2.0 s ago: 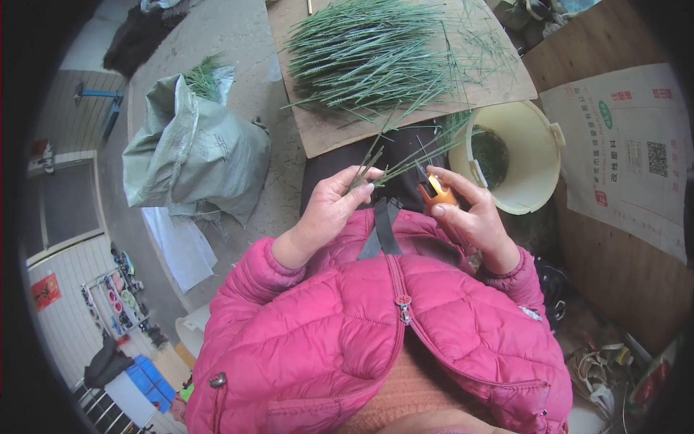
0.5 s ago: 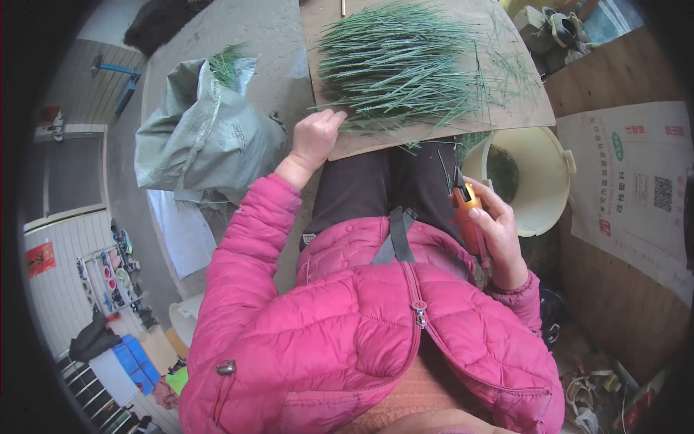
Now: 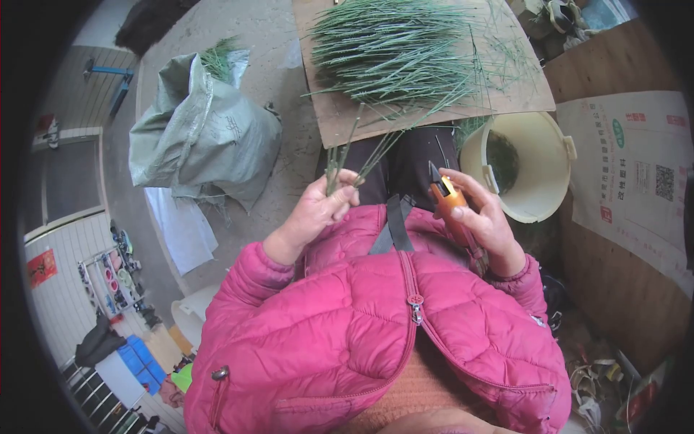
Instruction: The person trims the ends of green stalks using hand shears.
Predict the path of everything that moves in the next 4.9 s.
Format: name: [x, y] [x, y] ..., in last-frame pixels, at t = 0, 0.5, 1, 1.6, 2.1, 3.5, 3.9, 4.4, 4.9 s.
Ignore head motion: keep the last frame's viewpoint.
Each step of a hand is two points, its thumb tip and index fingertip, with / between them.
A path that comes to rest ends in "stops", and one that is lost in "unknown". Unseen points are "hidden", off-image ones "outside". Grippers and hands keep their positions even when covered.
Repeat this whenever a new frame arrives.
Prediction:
orange hand shears: [450, 203] [444, 206] [446, 204] [467, 195] [456, 194] [451, 204] [449, 204] [456, 201] [473, 195]
small bunch of green stalks: [340, 174] [374, 174] [371, 175] [368, 148] [343, 97] [372, 167] [373, 174] [386, 198] [378, 193]
left hand: [352, 186]/[356, 180] [391, 194]/[397, 184] [385, 200]/[385, 187] [357, 152]/[361, 140] [325, 88]/[333, 84] [389, 185]/[396, 176] [386, 183]/[393, 173] [363, 189]/[394, 184] [344, 189]/[382, 181]
right hand: [451, 207]/[443, 172] [437, 219]/[434, 179] [442, 216]/[435, 182] [464, 196]/[462, 165] [454, 199]/[452, 169] [449, 219]/[442, 175] [447, 219]/[440, 176] [452, 208]/[445, 172] [472, 200]/[466, 167]

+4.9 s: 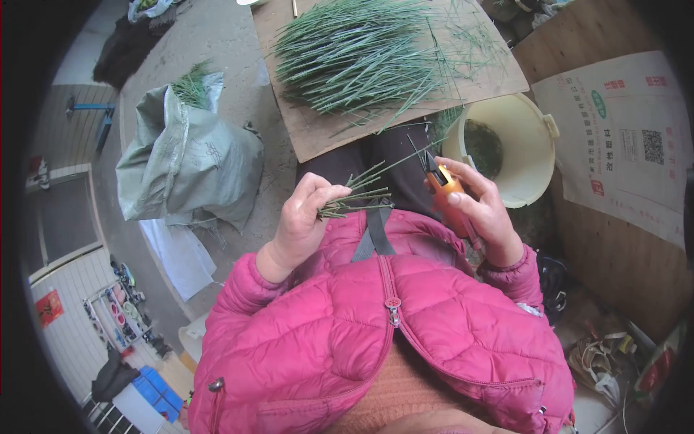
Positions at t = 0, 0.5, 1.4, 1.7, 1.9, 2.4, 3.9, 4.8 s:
orange hand shears: [447, 190] [445, 188] [474, 178] [462, 179] [440, 187] [423, 199] [449, 184] [423, 194]
small bunch of green stalks: [349, 201] [347, 200] [408, 115] [378, 123] [333, 158] [330, 178] [356, 147] [273, 189]
left hand: [318, 201]/[350, 189] [316, 203]/[350, 189] [410, 126]/[395, 112] [365, 144]/[362, 127] [338, 176]/[337, 163] [356, 192]/[359, 182] [321, 129]/[336, 129] [292, 205]/[295, 193]
right hand: [445, 195]/[438, 162] [444, 192]/[437, 159] [483, 168]/[470, 145] [470, 174]/[457, 152] [441, 187]/[431, 161] [420, 209]/[409, 169] [456, 180]/[440, 152] [422, 197]/[411, 166]

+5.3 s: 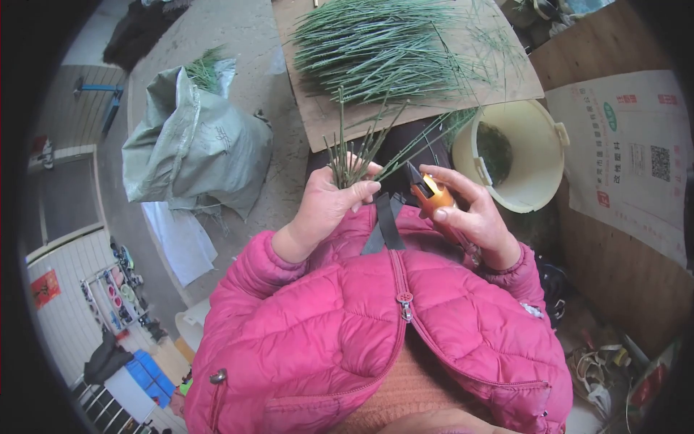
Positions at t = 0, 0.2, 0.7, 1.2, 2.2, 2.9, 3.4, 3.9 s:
orange hand shears: [435, 199] [435, 197] [440, 195] [440, 195] [467, 180] [436, 195] [440, 193] [458, 191]
small bunch of green stalks: [348, 168] [346, 168] [348, 167] [351, 169] [394, 128] [345, 162] [348, 167] [338, 165]
left hand: [379, 182]/[378, 173] [377, 182]/[378, 172] [373, 178]/[381, 176] [376, 184]/[383, 182] [361, 128]/[375, 126] [368, 182]/[374, 173] [371, 187]/[377, 179] [358, 187]/[363, 180]
right hand: [432, 212]/[422, 168] [432, 211]/[422, 167] [437, 204]/[427, 165] [440, 212]/[428, 171] [469, 177]/[459, 148] [435, 205]/[423, 168] [436, 204]/[427, 167] [454, 194]/[447, 160]

